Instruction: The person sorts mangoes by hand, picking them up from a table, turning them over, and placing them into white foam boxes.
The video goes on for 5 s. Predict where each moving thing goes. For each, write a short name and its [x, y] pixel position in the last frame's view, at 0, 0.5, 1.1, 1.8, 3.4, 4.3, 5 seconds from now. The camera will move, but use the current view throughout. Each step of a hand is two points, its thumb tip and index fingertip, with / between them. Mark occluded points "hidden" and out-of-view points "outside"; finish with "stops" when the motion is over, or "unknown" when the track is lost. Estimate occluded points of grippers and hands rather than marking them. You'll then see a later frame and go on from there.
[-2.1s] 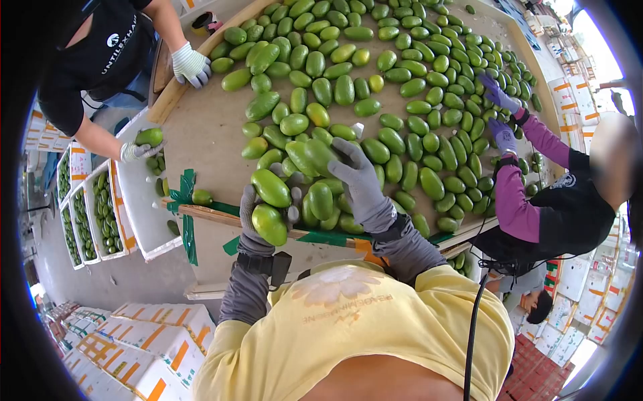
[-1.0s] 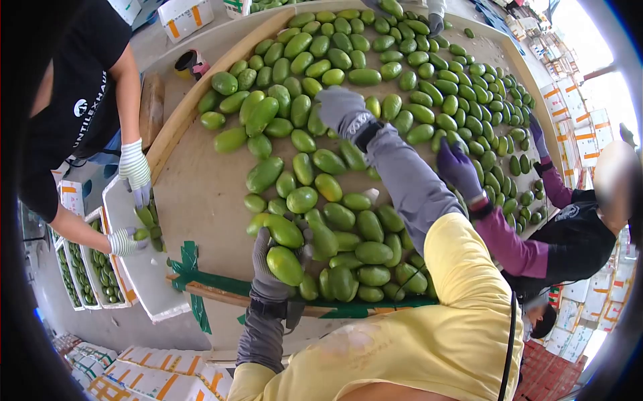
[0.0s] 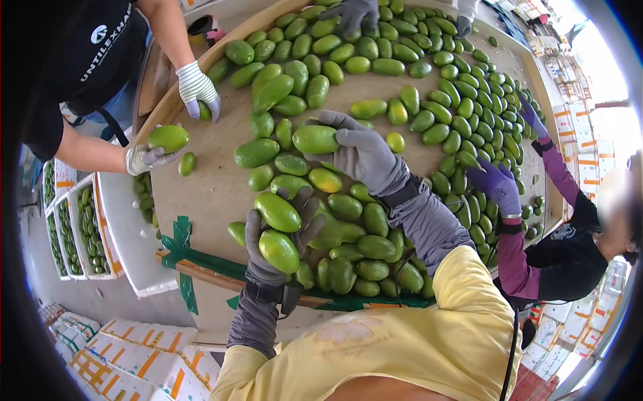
glossy green mango: [277, 212] [269, 210] [267, 219] [297, 229] [333, 367] [318, 381] outside
yellowish green mango: [279, 251] [271, 248] [269, 256] [294, 267] [310, 381] [303, 392] outside
oval green mango: [315, 139] [321, 223] hidden hidden hidden hidden hidden
long green mango: hidden hidden hidden hidden [381, 304] [375, 299] [373, 355]
left hand: [248, 210]/[285, 186] [241, 210]/[277, 187] [240, 218]/[275, 197] [268, 224]/[307, 209] [303, 360]/[343, 345] [289, 378]/[323, 363] [303, 400]/[334, 383]
right hand: [341, 128]/[317, 116] [295, 109]/[296, 87] [279, 194]/[268, 171] [338, 184]/[338, 163] [417, 368]/[407, 334] [410, 352]/[395, 333] [387, 395]/outside

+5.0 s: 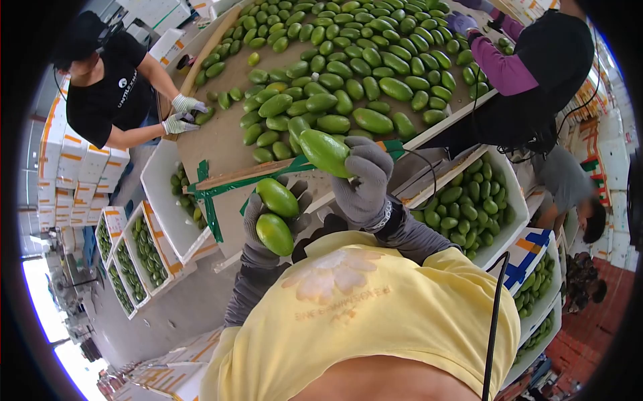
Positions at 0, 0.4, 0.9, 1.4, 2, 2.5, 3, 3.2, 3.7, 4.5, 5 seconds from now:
glossy green mango: [277, 197] [343, 197] [454, 227] hidden hidden hidden hidden hidden hidden hidden hidden
yellowish green mango: [274, 235] [323, 221] hidden hidden hidden hidden hidden hidden hidden hidden hidden
long green mango: [327, 153] [372, 176] [439, 248] [433, 236] [419, 229] [375, 210] [272, 142] [272, 142] hidden hidden hidden
left hand: [249, 195]/[283, 178] [325, 181]/[349, 186] [440, 219]/[439, 218] [454, 243]/[460, 228] [441, 216]/[440, 219] [387, 183]/[399, 200] [239, 138]/[253, 134] [232, 150]/[244, 145] [244, 150]/[245, 145] [262, 127]/[253, 99] [264, 116]/[251, 102]
right hand: [334, 167]/[348, 156] [383, 192]/[398, 177] [457, 255]/[453, 248] [462, 243]/[443, 238] [449, 236]/[425, 243] [421, 219]/[407, 223] [363, 160]/[352, 165] [342, 155]/[334, 159] [381, 115]/[386, 112] [292, 128]/[304, 113] [324, 83]/[325, 69]

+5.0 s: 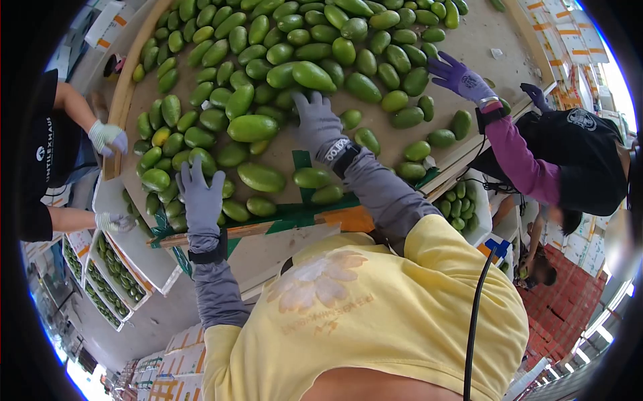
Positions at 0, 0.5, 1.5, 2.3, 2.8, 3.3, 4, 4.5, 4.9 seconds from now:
plump green mango: hidden [296, 138] [221, 179] hidden hidden hidden hidden hidden hidden
large green mango: hidden hidden hidden hidden [270, 95] [260, 120] [289, 135] [237, 164] [241, 162]
oval green mango: hidden hidden hidden hidden hidden hidden hidden [326, 74] [295, 109]
left hand: [217, 176]/[196, 155] [273, 170]/[273, 148] [201, 176]/[228, 158] [213, 145]/[203, 128] [274, 96]/[264, 77] [238, 103]/[283, 110] [243, 146]/[259, 130] [221, 143]/[257, 131] [216, 155]/[234, 140]
right hand: [294, 121]/[295, 100] [302, 113]/[274, 125] [222, 163]/[220, 147] [262, 141]/[268, 111] [286, 172]/[289, 132] [292, 170]/[292, 142] [306, 122]/[283, 139] [306, 94]/[318, 67] [308, 99]/[287, 102]

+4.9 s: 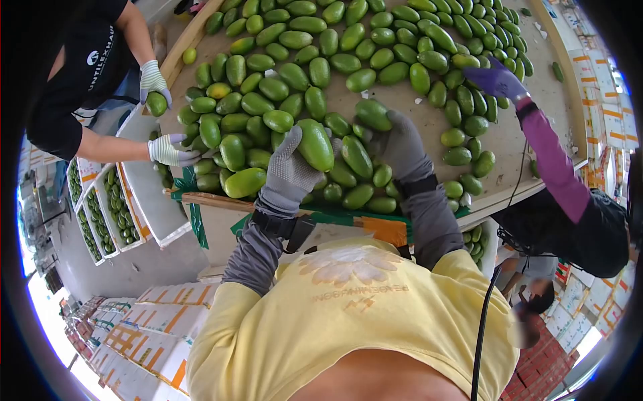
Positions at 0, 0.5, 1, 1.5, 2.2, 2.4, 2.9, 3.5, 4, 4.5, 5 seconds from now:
large green mango: [314, 144] [309, 157] [287, 167] hidden hidden hidden hidden hidden hidden hidden hidden
oval green mango: [374, 114] [344, 148] [330, 153] [324, 156] [316, 144] hidden hidden hidden hidden hidden hidden
large dark green mango: hidden hidden hidden hidden [465, 151] [465, 151] [467, 145] [468, 139] [404, 181] [363, 194] [355, 182]
left hand: [294, 128]/[314, 121] [291, 142]/[304, 135] [271, 152]/[265, 138] [315, 177]/[311, 138] [284, 144]/[276, 127] [328, 149]/[327, 134] [359, 195]/[365, 171] [369, 210]/[373, 188] [393, 204]/[398, 147] [371, 210]/[365, 168] [346, 172]/[366, 193]
right hand: [391, 110]/[369, 105] [369, 145]/[340, 149] [344, 167]/[335, 140] [339, 174]/[347, 131] [417, 134]/[431, 118] [372, 157]/[389, 138] [453, 151]/[467, 134] [459, 138]/[472, 130] [428, 160]/[395, 175] [363, 207]/[360, 182] [375, 207]/[360, 158]

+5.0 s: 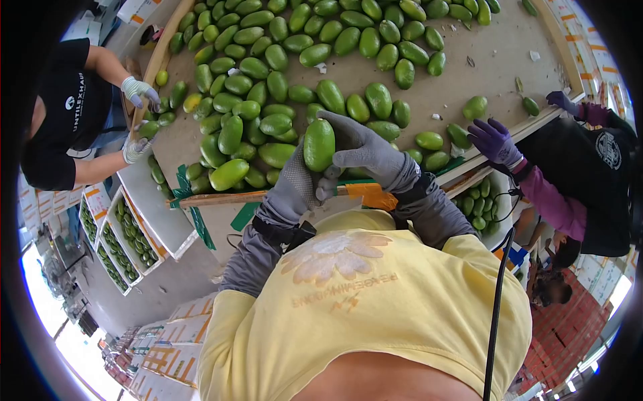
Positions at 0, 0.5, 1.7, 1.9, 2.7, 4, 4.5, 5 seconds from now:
large dark green mango: [318, 144] [345, 150] [300, 192] [290, 190] [308, 187] hidden hidden hidden
broad green mango: hidden [460, 137] [460, 137] [460, 137] [460, 137] [460, 137] [455, 135] [417, 158]
left hand: [309, 138]/[332, 154] [327, 150]/[344, 168] [282, 176]/[308, 168] [270, 177]/[306, 173] [306, 208]/[300, 162] [349, 205]/[356, 180] [338, 201]/[340, 178] [365, 189]/[362, 158]
right hand: [337, 161]/[318, 121] [371, 153]/[339, 129] [345, 200]/[330, 183] [357, 191]/[342, 178] [353, 207]/[345, 187] [412, 239]/[417, 235] [461, 148]/[464, 135] [438, 180]/[433, 140]

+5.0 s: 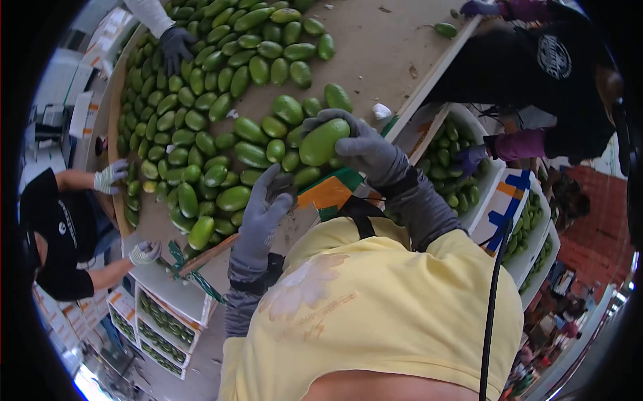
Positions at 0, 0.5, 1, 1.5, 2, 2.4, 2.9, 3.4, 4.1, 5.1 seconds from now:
broad green mango: [323, 141] [295, 179] hidden hidden hidden hidden hidden hidden hidden hidden
light green mango: hidden hidden hidden hidden [334, 133] [295, 144] [295, 136] hidden hidden hidden
small green mango: hidden hidden hidden hidden hidden [273, 133] [273, 136] [231, 213] [215, 221] [251, 174]
dark green mango: hidden hidden hidden hidden hidden [273, 104] [273, 104] [273, 104] [273, 104] [269, 125]
left hand: [285, 195]/[276, 169] [290, 199]/[268, 171] [284, 207]/[275, 180] [277, 202]/[269, 183] [258, 186]/[252, 171] [275, 147]/[266, 123] [273, 149]/[272, 119] [213, 215]/[228, 191] [192, 220]/[206, 204] [236, 148]/[258, 138]
right hand: [337, 151]/[317, 118] [302, 203]/[282, 153] [418, 211]/[418, 205] [371, 140]/[367, 136] [313, 134]/[312, 113] [288, 125]/[281, 128] [329, 126]/[326, 113] [297, 147]/[303, 147] [227, 144]/[229, 131] [275, 87]/[267, 96]

